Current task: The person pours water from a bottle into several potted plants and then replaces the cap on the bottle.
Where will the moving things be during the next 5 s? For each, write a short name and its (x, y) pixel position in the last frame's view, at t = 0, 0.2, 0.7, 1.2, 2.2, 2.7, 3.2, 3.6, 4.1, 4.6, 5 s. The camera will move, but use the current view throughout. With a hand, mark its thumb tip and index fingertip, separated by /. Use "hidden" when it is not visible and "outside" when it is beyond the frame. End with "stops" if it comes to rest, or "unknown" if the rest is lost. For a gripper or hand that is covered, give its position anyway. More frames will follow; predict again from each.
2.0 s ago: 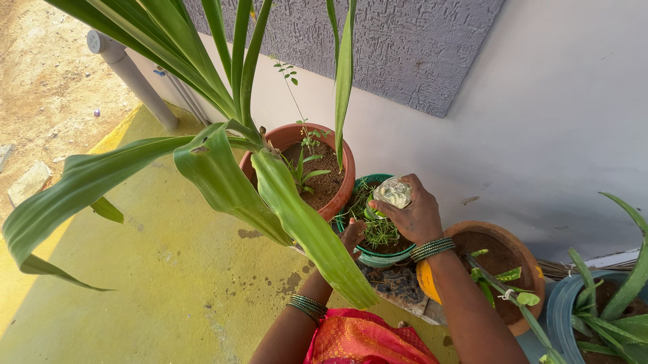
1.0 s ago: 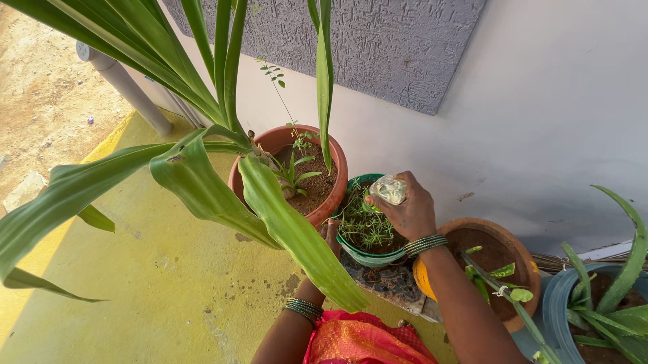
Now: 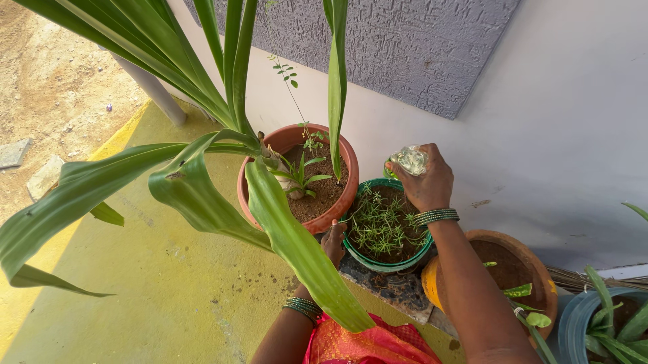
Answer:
clear plastic bottle with green label: (408, 162) (417, 163) (450, 193) (437, 219) (436, 224) (411, 215) (430, 205) (433, 203) (402, 180) (434, 175) (452, 197)
left hand: (333, 223)/(344, 226) (341, 227)/(347, 229) (356, 232)/(365, 230) (354, 239)/(364, 240) (371, 242)/(381, 245) (357, 236)/(366, 234) (359, 238)/(367, 236) (358, 237)/(365, 236) (358, 239)/(361, 238) stops
right hand: (386, 165)/(415, 152) (396, 165)/(426, 153) (429, 196)/(462, 186) (416, 223)/(444, 211) (418, 228)/(447, 219) (390, 222)/(418, 204) (407, 206)/(440, 195) (411, 204)/(444, 194) (382, 182)/(410, 170) (413, 173)/(444, 167) (430, 198)/(466, 191)

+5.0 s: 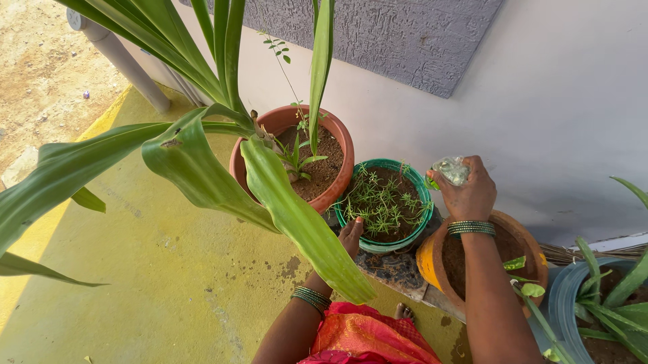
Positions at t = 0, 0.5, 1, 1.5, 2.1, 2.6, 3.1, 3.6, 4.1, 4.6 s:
clear plastic bottle with green label: (448, 172) (426, 196) (418, 195) (439, 194) (429, 187) (378, 183) (415, 155) (446, 168) (418, 194) (439, 160)
left hand: (360, 221)/(358, 221) (361, 222)/(355, 221) (360, 224)/(361, 221) (362, 226)/(356, 222) (358, 224)/(362, 218) (355, 224)/(349, 213) stops
right hand: (426, 174)/(460, 166) (407, 201)/(436, 188) (398, 200)/(426, 186) (418, 199)/(450, 189) (411, 190)/(440, 180) (361, 188)/(383, 174) (395, 157)/(425, 150) (424, 165)/(456, 162) (400, 200)/(427, 188) (420, 160)/(450, 158)

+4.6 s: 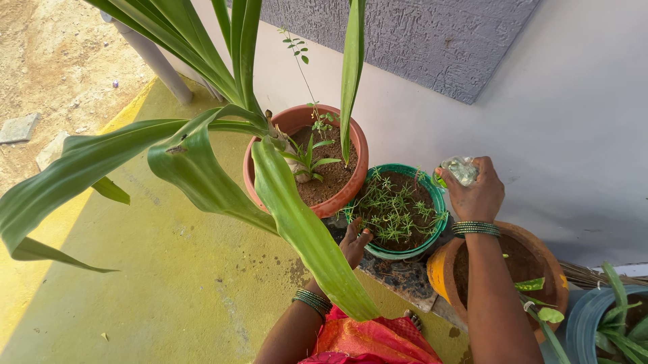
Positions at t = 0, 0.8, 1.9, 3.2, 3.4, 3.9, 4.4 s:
clear plastic bottle with green label: (457, 172) (441, 150) (419, 151) (448, 211) (435, 213) (437, 190) (457, 170)
right hand: (436, 170)/(469, 170) (422, 148)/(449, 144) (403, 151)/(424, 146) (425, 212)/(457, 200) (415, 210)/(443, 202) (417, 183)/(445, 178) (439, 164)/(469, 160)

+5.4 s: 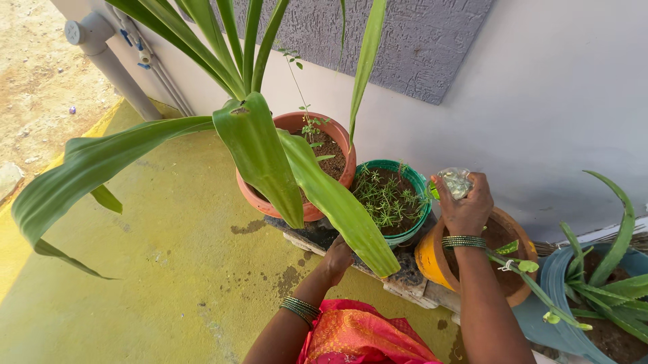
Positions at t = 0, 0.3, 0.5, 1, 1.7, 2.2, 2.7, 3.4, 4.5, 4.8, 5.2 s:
clear plastic bottle with green label: (452, 184) (448, 184) (445, 181) (435, 162) (429, 147) (435, 172) (464, 159) (452, 161) (448, 160) (450, 161) (441, 166)
left hand: (354, 237)/(358, 231) (369, 228)/(371, 222) (340, 205)/(371, 200) (347, 204)/(345, 186) (333, 206)/(354, 191) (402, 227)/(390, 221) (412, 247)/(395, 227) (403, 246)/(390, 227) (392, 231)/(377, 214) (390, 234)/(375, 215) (390, 238)/(376, 219)
right hand: (431, 179)/(464, 178) (430, 180)/(459, 179) (430, 179)/(453, 173) (421, 159)/(440, 154) (413, 146)/(437, 138) (419, 170)/(443, 164) (449, 154)/(469, 151) (438, 159)/(455, 149) (434, 158)/(455, 160) (435, 158)/(456, 158) (430, 162)/(444, 160)

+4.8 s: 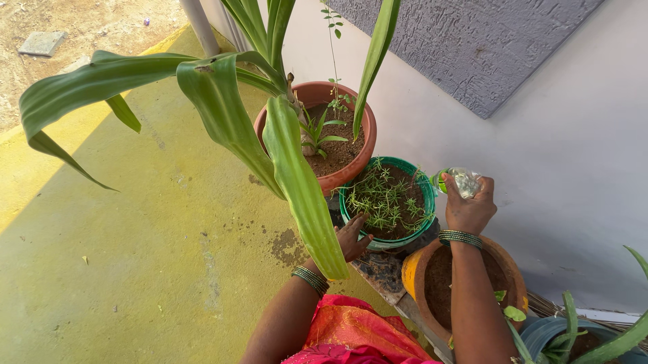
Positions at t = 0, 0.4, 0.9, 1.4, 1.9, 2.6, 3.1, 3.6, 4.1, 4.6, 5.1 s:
clear plastic bottle with green label: (461, 183) (448, 184) (428, 173) (454, 168) (449, 177) (404, 199) (360, 174) (353, 182) (366, 162) (377, 163) (390, 179)
left hand: (371, 236)/(365, 213) (371, 241)/(365, 216) (370, 243)/(364, 220) (369, 243)/(362, 220) (368, 243)/(362, 220) (395, 214)/(397, 182) (372, 179)/(358, 168) (363, 188)/(350, 175) (377, 167)/(363, 158) (388, 168)/(375, 157) (399, 186)/(391, 174)
right hand: (444, 174)/(470, 182) (436, 177)/(454, 179) (417, 168)/(433, 168) (440, 161)/(463, 166) (433, 170)/(458, 174) (386, 209)/(409, 167) (398, 216)/(403, 198) (390, 214)/(392, 202) (390, 222)/(389, 205) (390, 222)/(391, 204) (389, 220)/(388, 208)

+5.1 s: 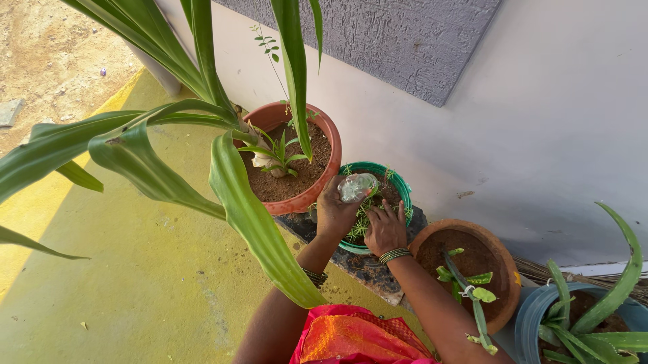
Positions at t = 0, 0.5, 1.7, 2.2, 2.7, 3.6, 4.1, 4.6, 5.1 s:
clear plastic bottle with green label: (357, 187) (322, 209) (372, 210) (371, 201) (345, 180) (343, 171) (317, 187) (313, 202) (315, 186)
left hand: (368, 192)/(358, 181) (334, 213)/(321, 199) (379, 218)/(369, 204) (378, 208)/(366, 192) (355, 184)/(345, 170) (350, 176)/(343, 164) (324, 192)/(312, 182) (318, 208)/(307, 199) (321, 190)/(310, 180)
right hand: (371, 224)/(369, 212) (372, 221)/(369, 211) (365, 244)/(384, 222) (367, 233)/(385, 212) (353, 226)/(372, 208) (350, 221)/(367, 212) stops

